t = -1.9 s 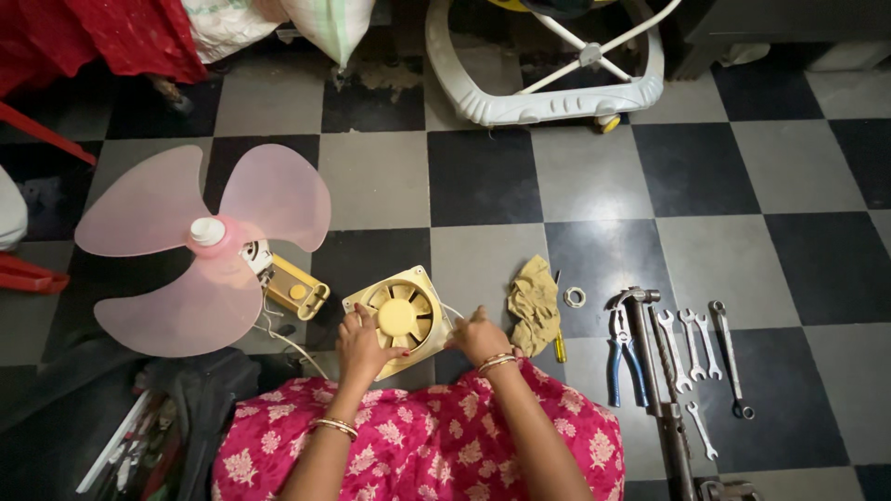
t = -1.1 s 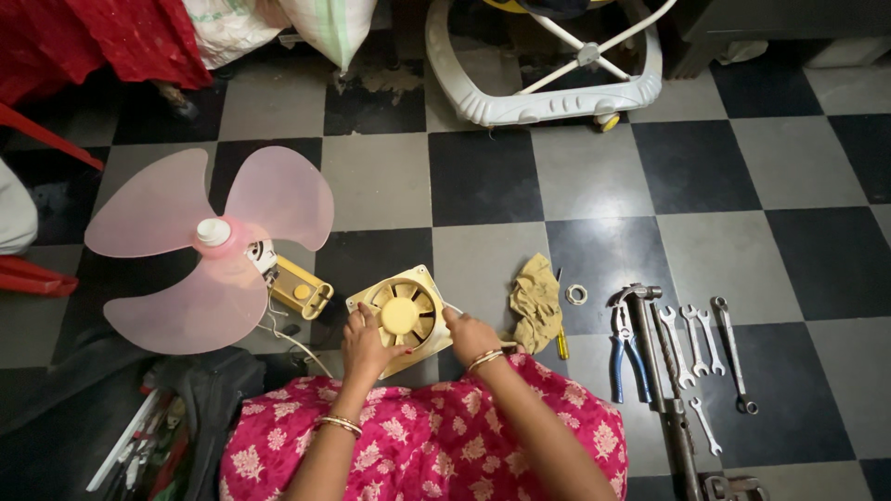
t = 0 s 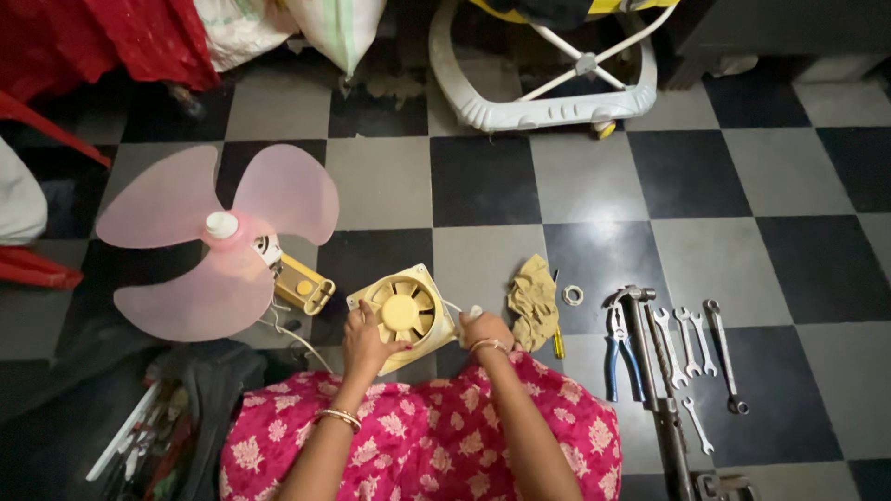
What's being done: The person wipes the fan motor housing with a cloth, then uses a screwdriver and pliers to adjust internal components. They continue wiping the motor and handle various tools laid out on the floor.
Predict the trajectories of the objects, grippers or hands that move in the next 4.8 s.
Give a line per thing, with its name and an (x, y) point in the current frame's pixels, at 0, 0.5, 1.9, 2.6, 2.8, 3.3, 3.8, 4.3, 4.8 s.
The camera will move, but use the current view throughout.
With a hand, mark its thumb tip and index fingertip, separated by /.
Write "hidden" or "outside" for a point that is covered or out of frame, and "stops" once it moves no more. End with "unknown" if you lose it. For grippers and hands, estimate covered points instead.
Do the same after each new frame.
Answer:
cream T-handled screwdriver tool: (471, 316) (471, 339) hidden (447, 352) (422, 350) (453, 333) (448, 334) stops
left hand: (410, 345)/(360, 300) (403, 331)/(365, 325) (412, 343)/(368, 286) (413, 344)/(370, 285) (413, 344)/(369, 286) (416, 343)/(367, 287) (414, 344)/(367, 287) (405, 336)/(362, 291) (367, 330)/(357, 298)
right hand: (461, 314)/(478, 326) (459, 331)/(479, 347) (442, 352)/(430, 329) (447, 347)/(457, 335) (423, 351)/(435, 350) (444, 352)/(444, 337) (436, 352)/(437, 339) (435, 356)/(434, 339) (441, 339)/(448, 339)

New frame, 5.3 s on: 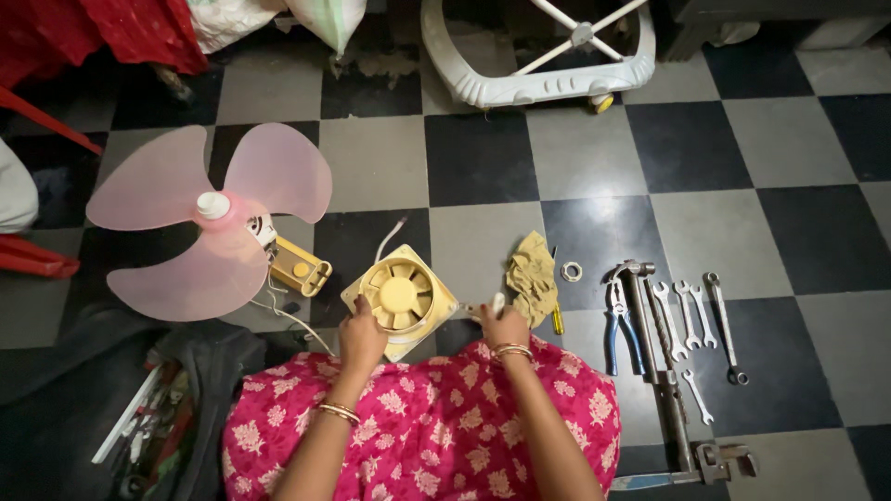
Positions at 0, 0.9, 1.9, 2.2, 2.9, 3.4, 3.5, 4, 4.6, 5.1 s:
cream T-handled screwdriver tool: (491, 308) (461, 318) (422, 333) (442, 327) (422, 354) stops
left hand: (374, 324)/(357, 293) (398, 330)/(359, 287) (400, 330)/(359, 286) (398, 327)/(364, 288) (413, 340)/(432, 329) (407, 333)/(425, 329) (406, 332)/(428, 329) (410, 334)/(428, 327) (413, 341)/(427, 330) (414, 346)/(430, 330)
right hand: (483, 306)/(497, 318) (456, 327)/(471, 328) (430, 356)/(432, 349) (450, 339)/(448, 323) (421, 372)/(419, 355) (417, 372)/(421, 346) stops

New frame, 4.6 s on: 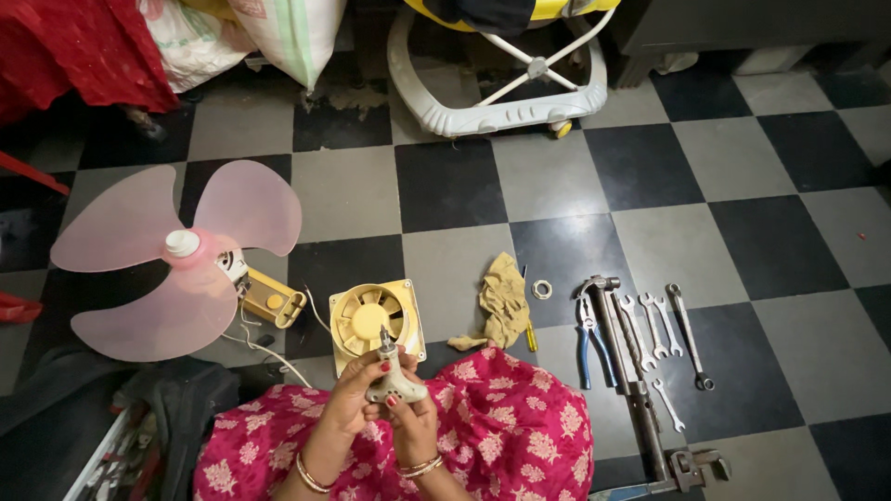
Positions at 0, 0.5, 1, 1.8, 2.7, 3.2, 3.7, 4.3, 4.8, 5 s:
cream T-handled screwdriver tool: (394, 379) (395, 381) (393, 379) (403, 379) (468, 358) (675, 400) (698, 419) (709, 434) (710, 429) (713, 426)
left hand: (384, 364)/(399, 352) (385, 369)/(401, 352) (381, 361)/(398, 356) (393, 360)/(408, 350) (408, 366)/(414, 338) (443, 380)/(451, 357) (462, 391)/(472, 372) (509, 395)/(519, 382) (560, 436)/(572, 412) (557, 439)/(571, 417)
right hand: (393, 399)/(398, 371) (395, 400)/(399, 371) (394, 402)/(398, 373) (404, 401)/(410, 373) (471, 375)/(478, 359) (677, 408)/(686, 398) (709, 419)/(720, 416) (721, 431)/(721, 430) (722, 425)/(722, 423) (723, 423)/(724, 419)

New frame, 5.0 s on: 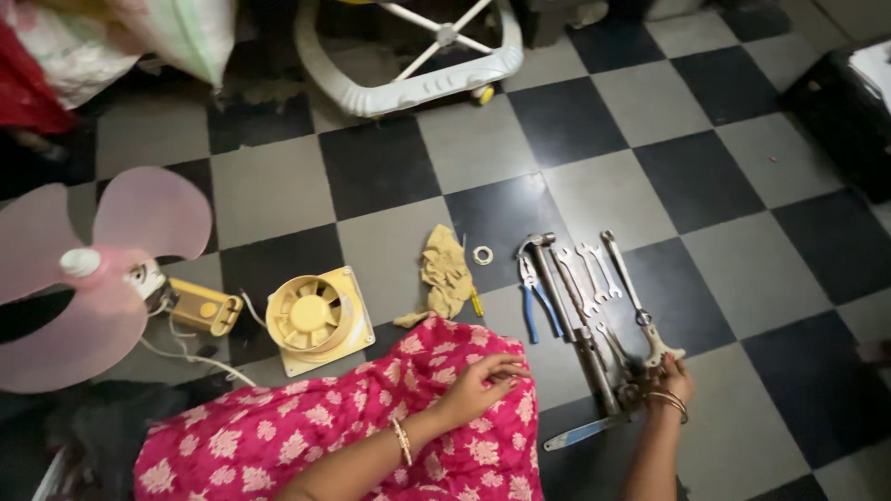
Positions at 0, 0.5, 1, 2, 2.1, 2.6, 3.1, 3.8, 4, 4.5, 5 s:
cream T-handled screwdriver tool: (659, 349) (638, 346) (636, 343) (631, 335) (632, 334) (631, 346) (637, 341) stops
pipe wrench with blue handle: (613, 420) (613, 420) (613, 420) (613, 420) (613, 420) (613, 420) (613, 420) (626, 412) (627, 411) (640, 401) (629, 400)
left hand: (513, 382)/(523, 360) (500, 378)/(509, 365) (498, 374)/(509, 362) (499, 376)/(510, 365) (498, 377)/(508, 367) (493, 375)/(505, 367) (493, 374)/(506, 365) (493, 375)/(506, 365) (485, 378)/(499, 367) (312, 378)/(321, 357) (336, 377)/(342, 356)
right hand: (668, 346)/(669, 342) (644, 340)/(648, 336) (647, 338)/(651, 342) (611, 341)/(617, 337) (619, 329)/(633, 328) (628, 344)/(635, 335) (660, 358)/(681, 353) (644, 401)/(664, 396) (645, 398)/(663, 395) (589, 372)/(603, 361) (585, 383)/(598, 372)

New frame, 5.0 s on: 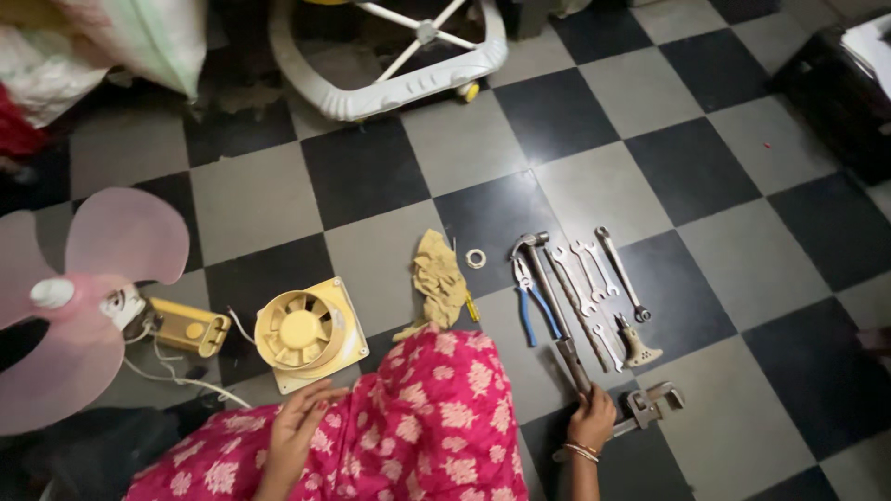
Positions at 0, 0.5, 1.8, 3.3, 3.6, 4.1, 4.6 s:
small cream square exhaust fan: (308, 333) (308, 333) (308, 333) (347, 330) (333, 316) (334, 326) (319, 324)
dark metal tubular socket wrench: (579, 379) (563, 381) (543, 369) stops
blue-handled pliers: (530, 296) (530, 296) (287, 330) (398, 265) (382, 288) (357, 306) (350, 308)
left hand: (323, 404)/(329, 381) (316, 390)/(323, 370) (291, 346)/(297, 327) (293, 315)/(303, 313) (270, 316)/(290, 310) (291, 321)/(284, 315) (314, 311)/(312, 295)
right hand: (583, 387)/(596, 375) (560, 371)/(577, 358) (314, 311)/(297, 333) (396, 268)/(383, 264) (378, 293)/(368, 288) (359, 318)/(349, 305) (348, 321)/(344, 307)

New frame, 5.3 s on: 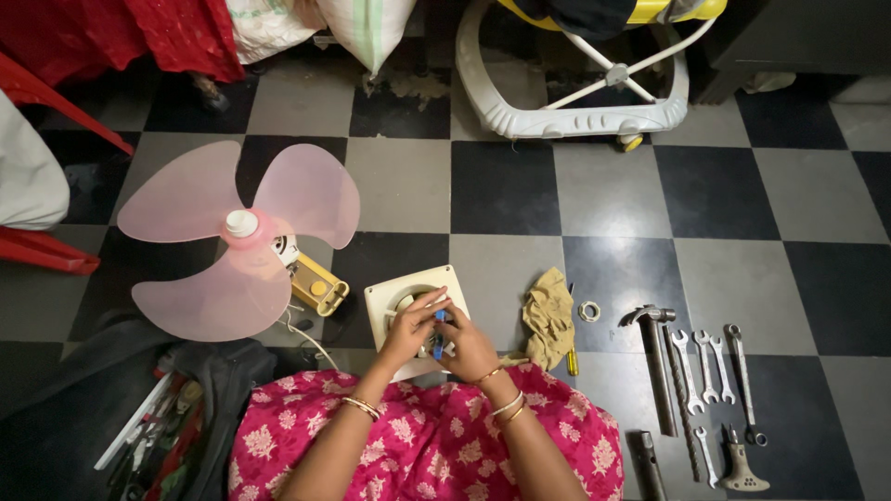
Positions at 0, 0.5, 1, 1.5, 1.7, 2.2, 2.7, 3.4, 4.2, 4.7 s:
blue-handled pliers: (439, 335) (448, 333) (429, 340) (445, 337) (439, 331) (451, 325) (450, 332) (449, 335) (445, 373) (442, 351)
left hand: (433, 323)/(451, 300) (436, 324)/(447, 303) (419, 310)/(430, 295) (414, 311)/(423, 293) (413, 310)/(421, 292) (414, 310)/(419, 294) (416, 311)/(419, 286) (416, 312)/(421, 294) (433, 345)/(448, 357) (455, 357)/(458, 342)
right hand: (439, 355)/(436, 327) (453, 349)/(439, 340) (432, 352)/(428, 339) (455, 353)/(437, 340) (439, 345)/(438, 328) (445, 340)/(440, 316) (447, 348)/(438, 335) (443, 351)/(438, 340) (443, 379)/(440, 382) (433, 361)/(452, 327)

